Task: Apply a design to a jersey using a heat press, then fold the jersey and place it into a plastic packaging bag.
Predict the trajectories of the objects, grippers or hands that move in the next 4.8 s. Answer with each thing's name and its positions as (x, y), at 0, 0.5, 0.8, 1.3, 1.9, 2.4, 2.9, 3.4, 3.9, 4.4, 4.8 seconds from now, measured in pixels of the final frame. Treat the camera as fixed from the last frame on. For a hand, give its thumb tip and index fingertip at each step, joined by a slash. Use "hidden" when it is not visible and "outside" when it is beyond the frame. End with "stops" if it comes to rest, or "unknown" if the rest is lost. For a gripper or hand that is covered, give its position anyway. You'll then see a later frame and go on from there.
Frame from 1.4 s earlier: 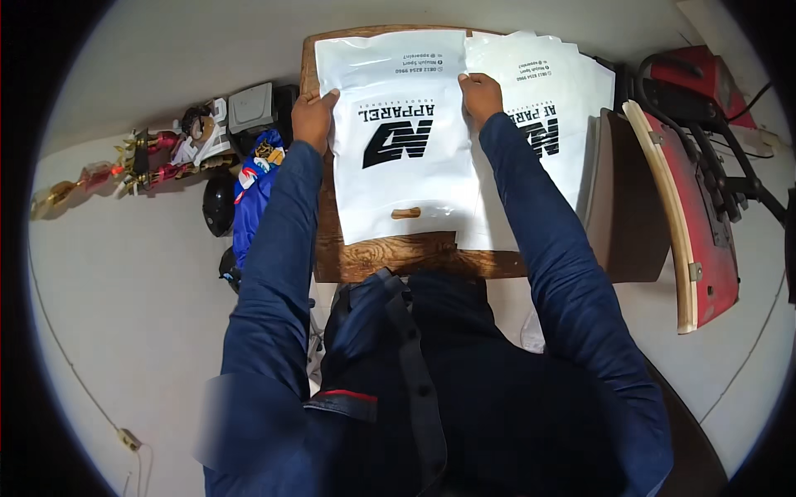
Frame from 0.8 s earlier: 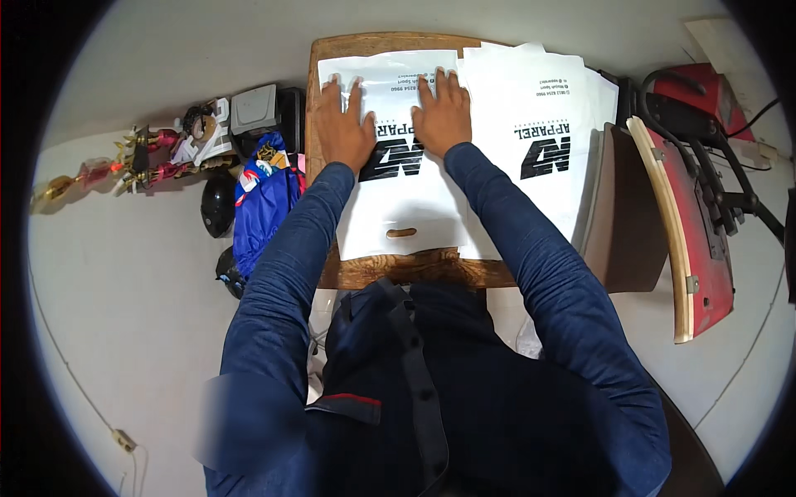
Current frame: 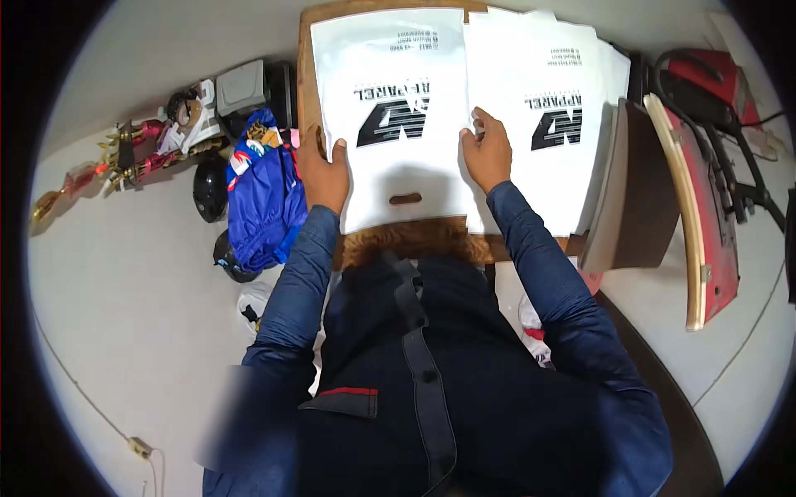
filled white plastic bag with black logo: (396, 118) (402, 131) (406, 146) (403, 64) (413, 113) (422, 147) (420, 133) (422, 119) (426, 126) (415, 124) (410, 124)
left hand: (342, 141)/(315, 126) (349, 164)/(348, 163) (372, 190)/(372, 190) (275, 23)/(283, 16) (329, 128)/(337, 123) (354, 160)/(355, 141) (387, 166)/(378, 137) (350, 99)/(336, 90) (335, 120)/(335, 127) (324, 123)/(321, 119) (324, 132)/(319, 120)
right hand: (463, 129)/(477, 111) (473, 143)/(475, 147) (494, 135)/(498, 132) (544, 37)/(548, 32) (495, 130)/(499, 126) (505, 139)/(516, 122) (462, 114)/(458, 83) (421, 116)/(419, 81) (527, 106)/(543, 98) (507, 115)/(525, 109) (483, 103)/(502, 97)

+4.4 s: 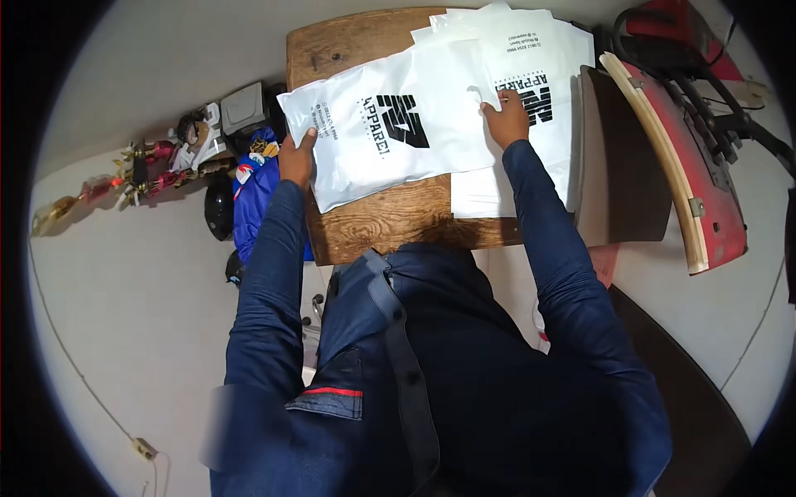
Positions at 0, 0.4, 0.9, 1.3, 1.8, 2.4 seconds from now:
filled white plastic bag with black logo: (396, 122) (392, 123) (391, 137) (408, 137) (421, 138) (429, 163)
left hand: (314, 128)/(312, 126) (315, 137)/(311, 127) (316, 151)/(312, 141) (322, 138)/(318, 125) (327, 113)/(322, 99) (346, 96)/(345, 72)
right hand: (481, 104)/(499, 98) (457, 96)/(477, 90) (459, 113)/(467, 108) (486, 128)/(496, 119) (503, 151)/(513, 148) (509, 212)/(522, 211)

